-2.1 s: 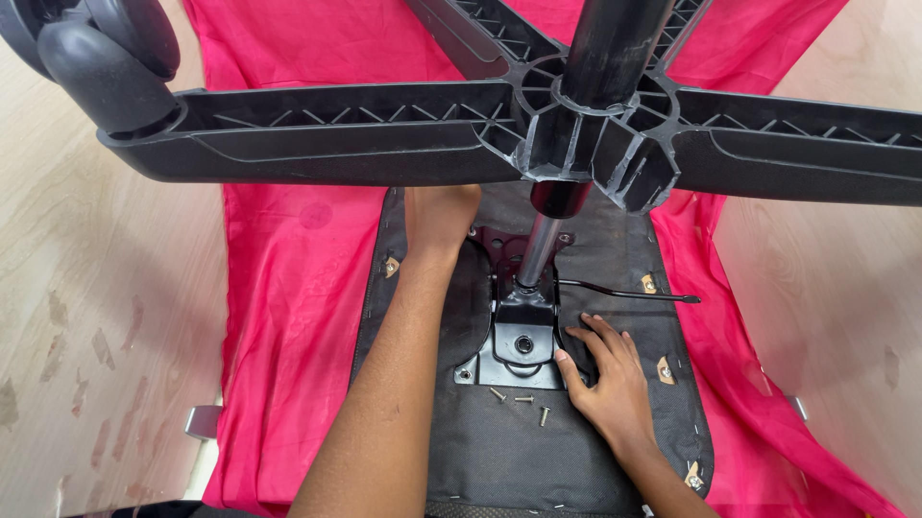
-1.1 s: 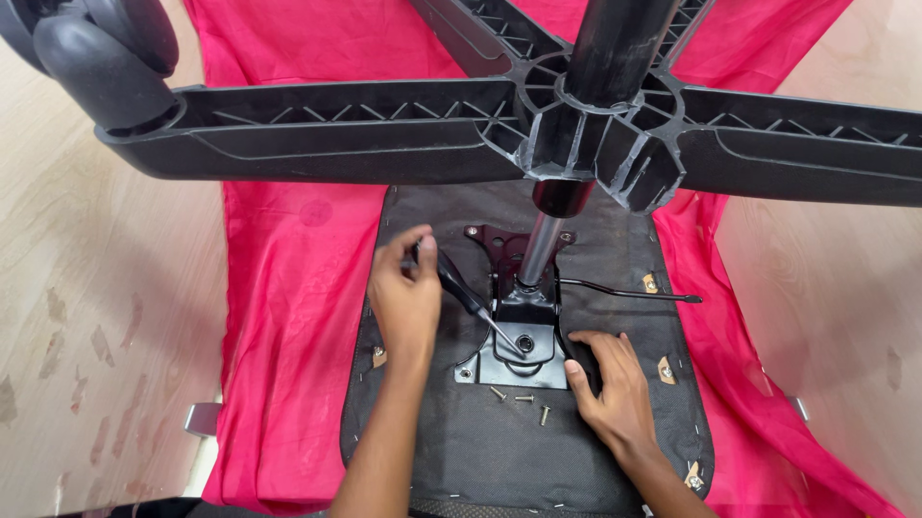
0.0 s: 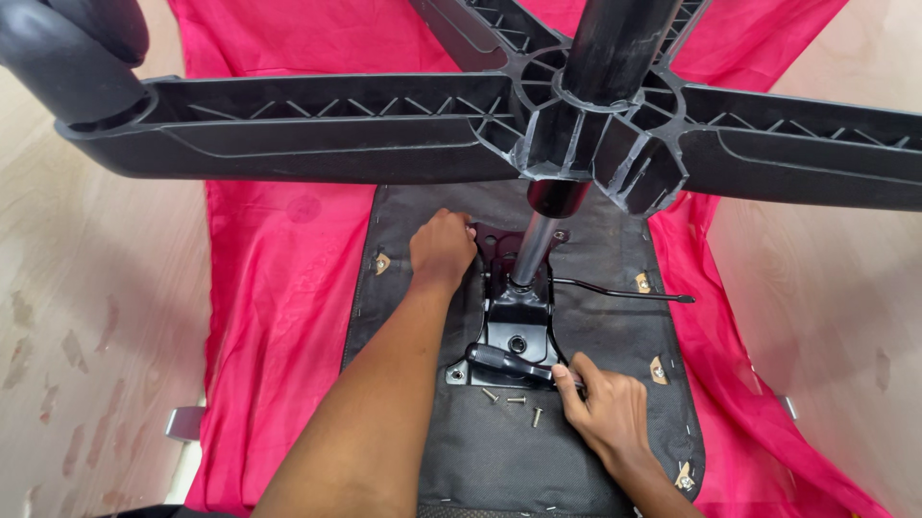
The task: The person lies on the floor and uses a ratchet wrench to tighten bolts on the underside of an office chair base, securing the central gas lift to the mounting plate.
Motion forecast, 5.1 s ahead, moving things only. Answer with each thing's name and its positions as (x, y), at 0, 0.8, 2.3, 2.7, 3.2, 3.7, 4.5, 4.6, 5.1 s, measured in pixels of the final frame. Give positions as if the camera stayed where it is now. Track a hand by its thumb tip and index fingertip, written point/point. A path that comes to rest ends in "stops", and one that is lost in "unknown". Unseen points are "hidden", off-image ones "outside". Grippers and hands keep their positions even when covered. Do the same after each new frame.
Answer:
left hand: (470, 230)/(465, 227) (464, 228)/(465, 219) (472, 208)/(472, 202) (477, 215)/(464, 216) (475, 229)/(472, 198) (479, 209)/(478, 194) (477, 227)/(480, 195) stops

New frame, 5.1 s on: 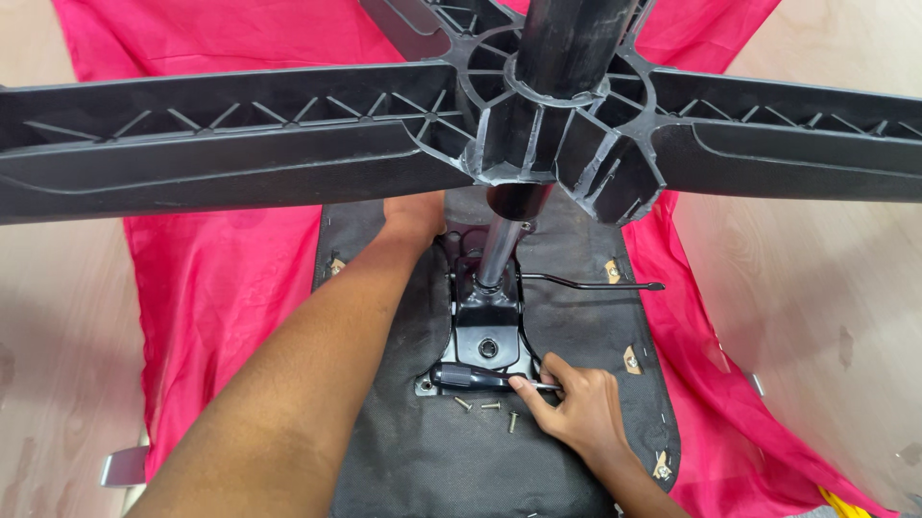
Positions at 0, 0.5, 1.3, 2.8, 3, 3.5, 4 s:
black-handled screwdriver: (488, 378) (488, 381) (411, 269) (420, 205) (426, 201) (422, 206) (431, 196)
left hand: (441, 226)/(436, 189) (422, 201)/(423, 188) (384, 244)/(373, 220) (406, 162)/(411, 161) (412, 158)/(417, 151) (407, 155)/(400, 145) (426, 159)/(418, 144)
right hand: (515, 380)/(550, 382) (510, 397)/(542, 387) (462, 316)/(466, 301) (477, 288)/(490, 270) (479, 290)/(491, 270) (480, 290)/(493, 271) (474, 268)/(497, 270)

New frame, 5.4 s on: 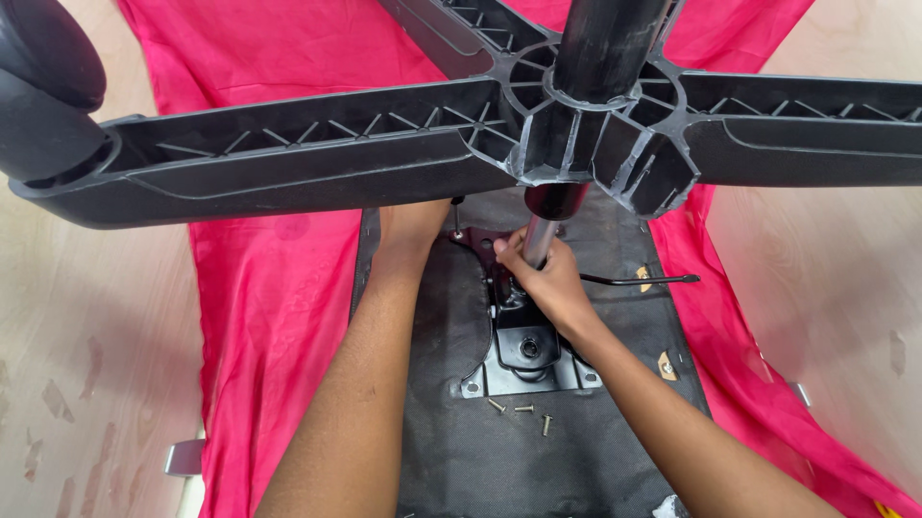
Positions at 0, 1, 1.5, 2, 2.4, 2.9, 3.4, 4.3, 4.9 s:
left hand: (451, 169)/(450, 162) (464, 169)/(459, 159) (454, 176)/(455, 171) (431, 173)/(431, 156) (460, 177)/(456, 170) (469, 172)/(461, 158) (453, 167)/(452, 158) (468, 184)/(466, 188) (453, 176)/(451, 183)
right hand: (497, 244)/(508, 255) (498, 242)/(513, 270) (499, 244)/(515, 270) (499, 247)/(514, 272) (499, 246)/(512, 270) (500, 245)/(512, 268) (500, 244)/(514, 268) (538, 347)/(553, 318) (537, 376)/(544, 352)

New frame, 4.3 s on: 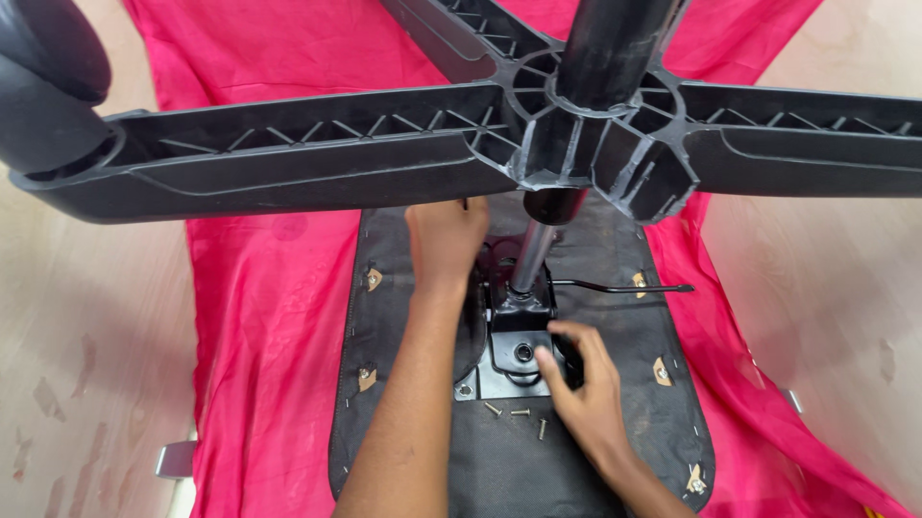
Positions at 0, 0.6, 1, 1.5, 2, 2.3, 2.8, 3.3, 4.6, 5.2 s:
left hand: (474, 185)/(472, 190) (460, 177)/(457, 184) (452, 186)/(461, 192) (454, 172)/(454, 174) (457, 178)/(465, 177) (456, 175)/(465, 171) (458, 179)/(462, 186) (444, 176)/(445, 173) (450, 179)/(456, 161) (459, 175)/(463, 170)
right hand: (539, 349)/(554, 320) (538, 378)/(545, 354) (538, 380)/(544, 357) (539, 378)/(543, 356) (543, 365)/(556, 338) (537, 289)/(550, 268) (506, 293)/(527, 274) stops

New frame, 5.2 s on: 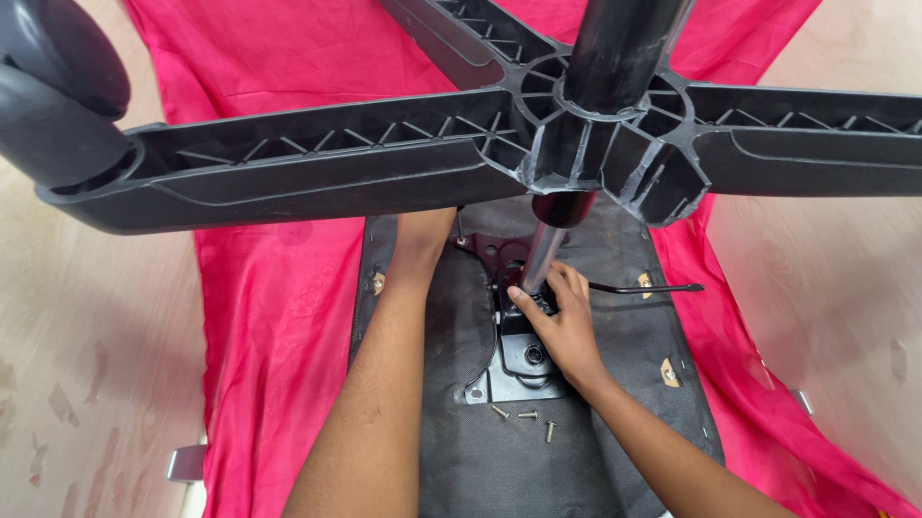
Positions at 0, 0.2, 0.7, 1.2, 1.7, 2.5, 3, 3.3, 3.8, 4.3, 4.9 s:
left hand: (457, 178)/(462, 173) (452, 179)/(456, 174) (454, 173)/(458, 169) (456, 168)/(455, 155) (444, 178)/(441, 177) (463, 178)/(465, 160) (464, 175)/(461, 162) (461, 173)/(454, 159) (470, 175)/(469, 163) (473, 182)/(472, 177) (466, 175)/(462, 163)

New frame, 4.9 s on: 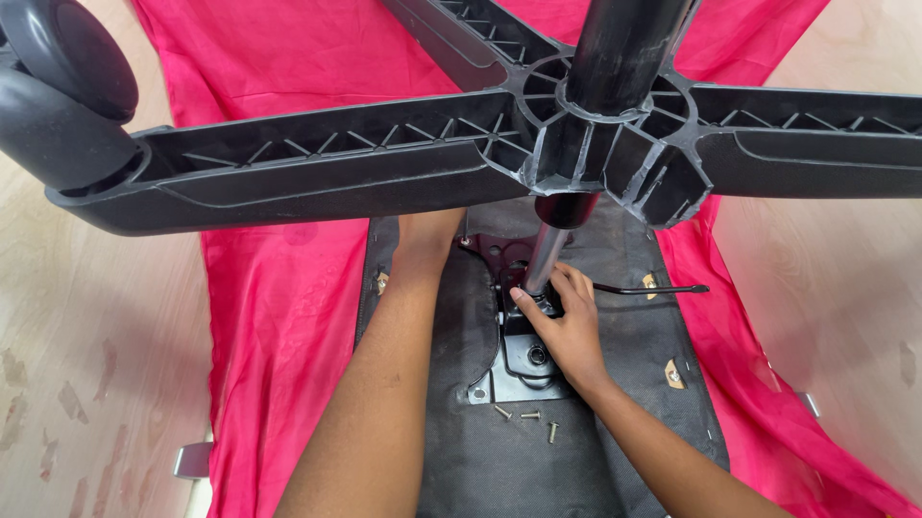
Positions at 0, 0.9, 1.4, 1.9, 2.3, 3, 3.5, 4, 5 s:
left hand: (469, 175)/(465, 163) (467, 177)/(465, 163) (458, 174)/(454, 155) (451, 166)/(446, 160) (464, 173)/(461, 155) (457, 187)/(461, 177) (464, 183)/(459, 172) (451, 187)/(449, 180) (468, 184)/(467, 174)

